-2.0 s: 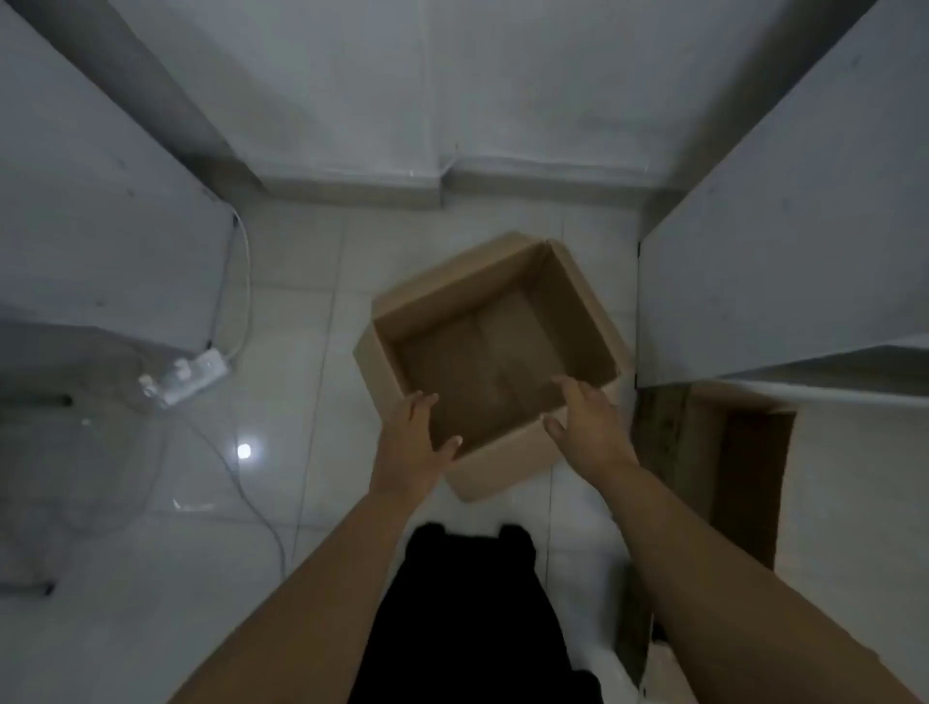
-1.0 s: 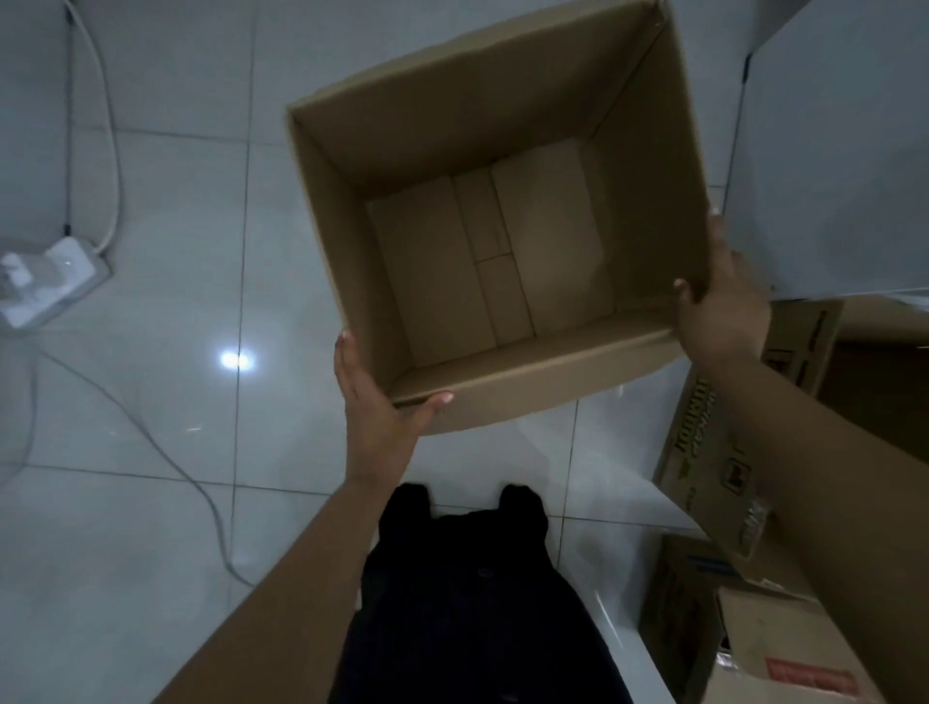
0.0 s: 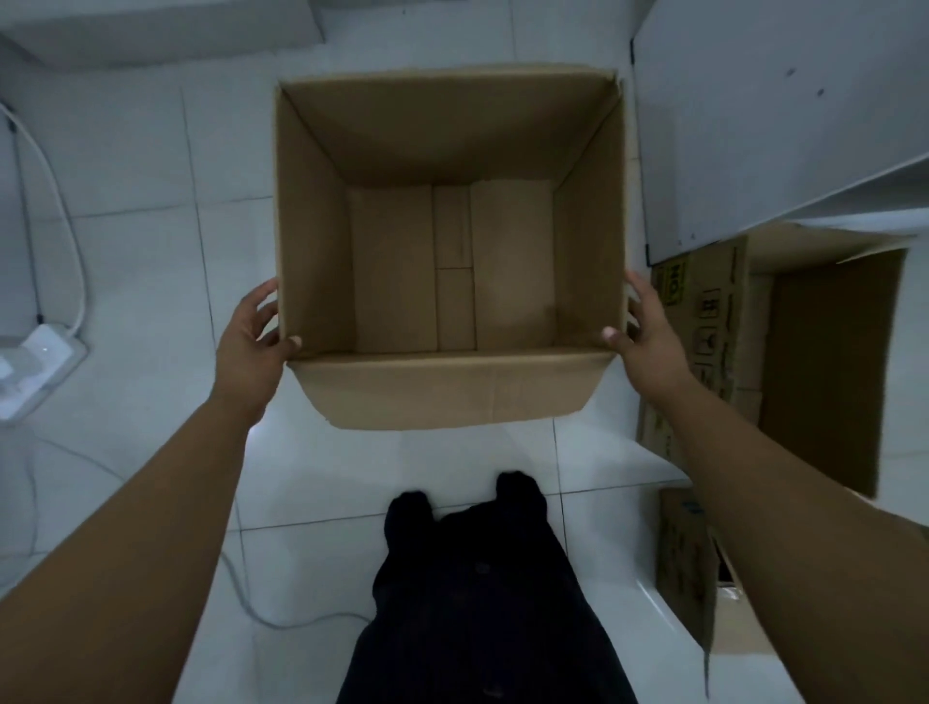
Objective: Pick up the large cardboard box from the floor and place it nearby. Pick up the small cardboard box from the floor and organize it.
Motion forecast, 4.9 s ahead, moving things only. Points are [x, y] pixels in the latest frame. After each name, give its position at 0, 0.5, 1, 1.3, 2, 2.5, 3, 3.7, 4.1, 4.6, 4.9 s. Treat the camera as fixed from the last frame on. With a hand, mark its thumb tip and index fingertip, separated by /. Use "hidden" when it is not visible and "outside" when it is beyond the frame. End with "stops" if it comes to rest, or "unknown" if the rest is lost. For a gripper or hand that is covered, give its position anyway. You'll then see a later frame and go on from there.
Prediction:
large brown cardboard box: [453, 247] [431, 248] stops
small plain open cardboard box: [777, 363] [777, 363] [777, 363] [777, 363] [771, 369] [804, 371] [814, 383] [800, 375] [812, 418] [779, 390] [781, 392]
left hand: [296, 343]/[283, 284] [393, 480]/[383, 437] outside/[809, 676] [885, 660]/[829, 595] [764, 471]/[730, 420] [734, 442]/[751, 397] [734, 432]/[694, 390] [739, 427]/[700, 386] [744, 485]/[724, 435] [705, 445]/[697, 380] [698, 440]/[670, 390]
right hand: [607, 329]/[622, 270] [770, 492]/[767, 449] outside outside [872, 452]/[900, 396] [909, 473]/outside [905, 463]/outside outside outside outside outside

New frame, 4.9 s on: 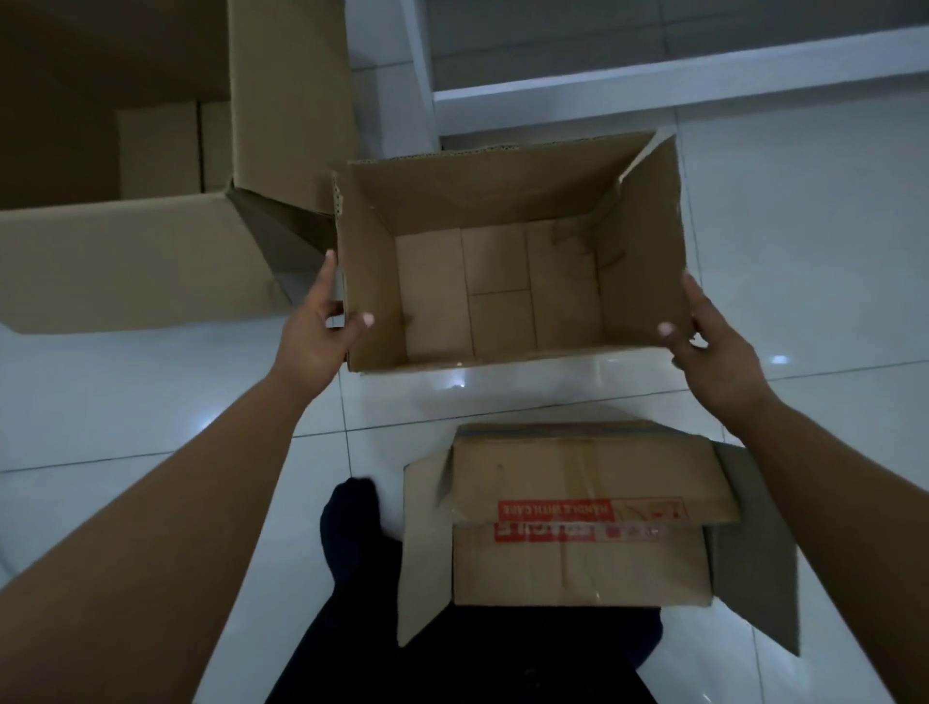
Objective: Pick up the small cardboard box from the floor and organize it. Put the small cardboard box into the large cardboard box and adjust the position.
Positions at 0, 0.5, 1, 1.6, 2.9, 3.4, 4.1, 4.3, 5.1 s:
small plain open cardboard box: [505, 269] [498, 272] [498, 272] [498, 272] [511, 263] [513, 274] [206, 274] outside outside
small cardboard box with red fragile tape: [588, 520] [578, 519] [605, 472] [641, 444] [639, 474] stops
left hand: [368, 311]/[326, 248] [439, 540]/[410, 475] [497, 513]/[467, 448] [548, 488]/[522, 415] [362, 239]/[344, 151] [355, 243]/[320, 158] outside outside outside
right hand: [660, 319]/[686, 263] [790, 540]/[838, 478] [847, 507]/[846, 443] [877, 476]/[888, 414] [647, 325]/[666, 297] [678, 361]/[688, 295] [906, 364]/[877, 101] [438, 148]/outside outside

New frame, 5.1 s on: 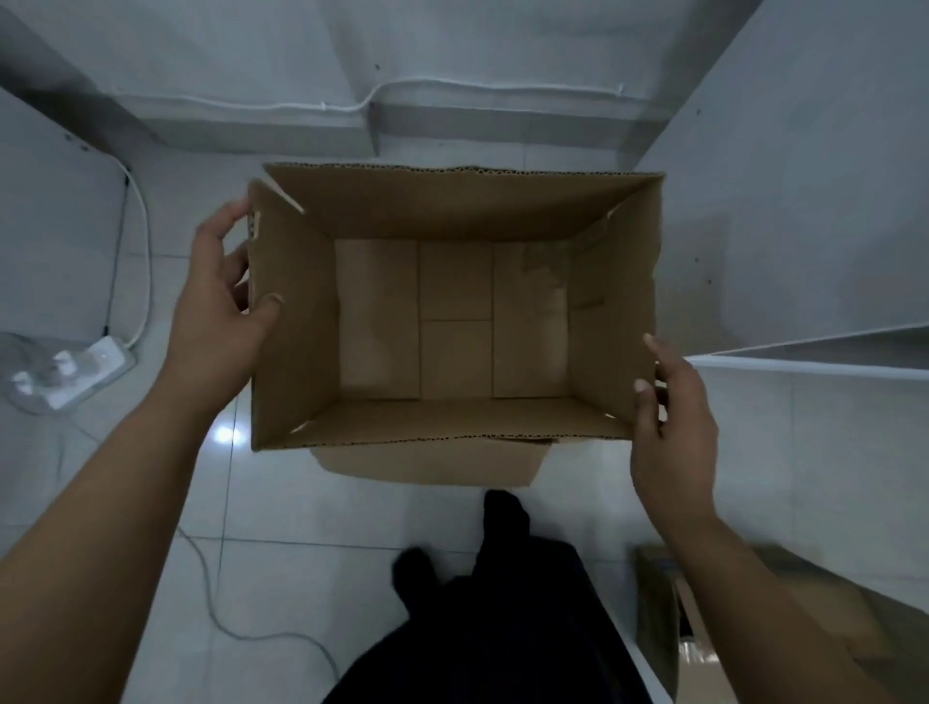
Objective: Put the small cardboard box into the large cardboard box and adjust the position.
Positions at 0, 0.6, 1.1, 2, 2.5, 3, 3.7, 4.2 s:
small plain open cardboard box: [456, 309] [401, 273] [423, 324] [439, 327] [437, 323] [453, 338] [453, 340] [439, 336]
left hand: [288, 290]/[253, 203] [249, 254]/[236, 205] [298, 318]/[300, 274] [329, 339]/[326, 304] [386, 353]/[366, 304] [436, 376]/[423, 329] [429, 387]/[420, 332] [321, 340]/[327, 286]
right hand: [643, 384]/[643, 337] [564, 340]/[567, 304] [575, 376]/[574, 328] [552, 376]/[562, 330] [504, 348]/[511, 320] [465, 353]/[474, 288] [480, 356]/[482, 301] [559, 334]/[563, 274]

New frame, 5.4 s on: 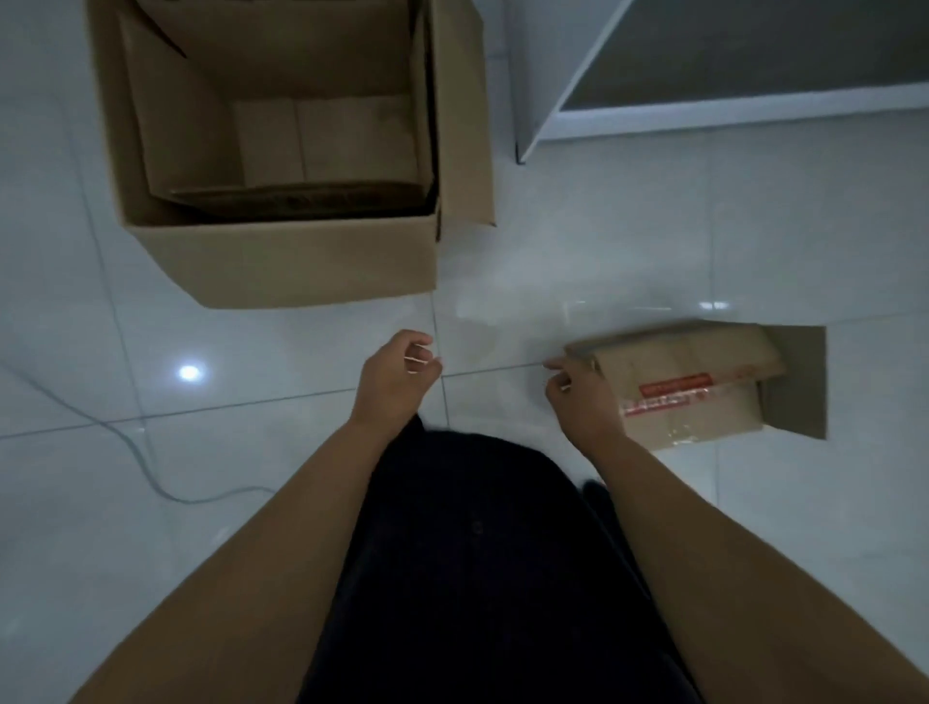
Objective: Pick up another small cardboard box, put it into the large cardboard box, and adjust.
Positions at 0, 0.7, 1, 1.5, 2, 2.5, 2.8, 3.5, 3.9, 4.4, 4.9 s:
small cardboard box with red fragile tape: [682, 389] [679, 391] [673, 388] [599, 385] [364, 297] [212, 79] outside [249, 43] [287, 102] [306, 117] [310, 128]
left hand: [439, 361]/[434, 346] [626, 424]/[579, 375] [607, 428]/[597, 373] [490, 427]/[475, 373] [101, 359]/outside outside outside outside [103, 99]/[82, 28] [137, 98]/[131, 54] [279, 145]/[286, 122]
right hand: [555, 380]/[544, 364] [805, 399]/[815, 368] [804, 398]/[807, 361] [787, 400]/[787, 353] [580, 281]/[589, 219] [417, 9]/outside outside outside [435, 64]/[427, 10] [424, 107]/[429, 59] [347, 92]/[359, 87]

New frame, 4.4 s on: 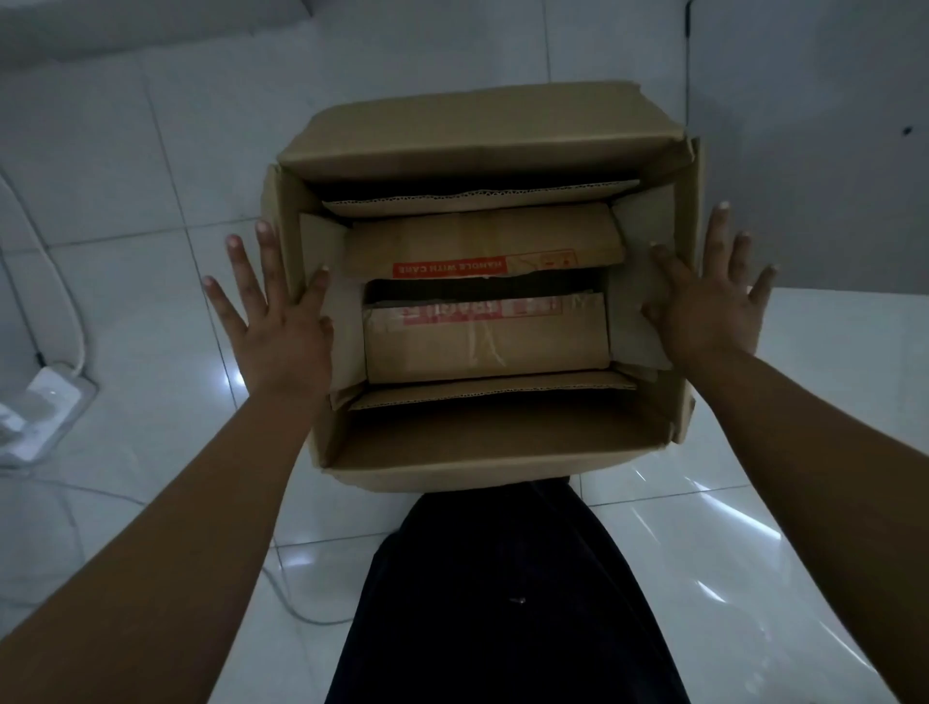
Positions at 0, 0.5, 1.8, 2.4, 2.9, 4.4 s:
large brown cardboard box: [486, 290] [486, 290] [486, 290] [486, 290] [486, 290] [499, 38]
small plain open cardboard box: [486, 298] [486, 298] [486, 298] [486, 298] [486, 298] outside
small cardboard box with red fragile tape: [486, 293] [487, 300] [482, 295] [485, 292] [478, 292] outside
left hand: [325, 319]/[317, 268] [471, 346]/[470, 308] [483, 354]/[443, 279] [474, 352]/[442, 275] [315, 329]/[302, 241] outside
right hand: [650, 305]/[659, 247] [567, 303]/[572, 284] [519, 257]/[539, 186] [513, 274]/[525, 194] [634, 268]/[647, 188] outside

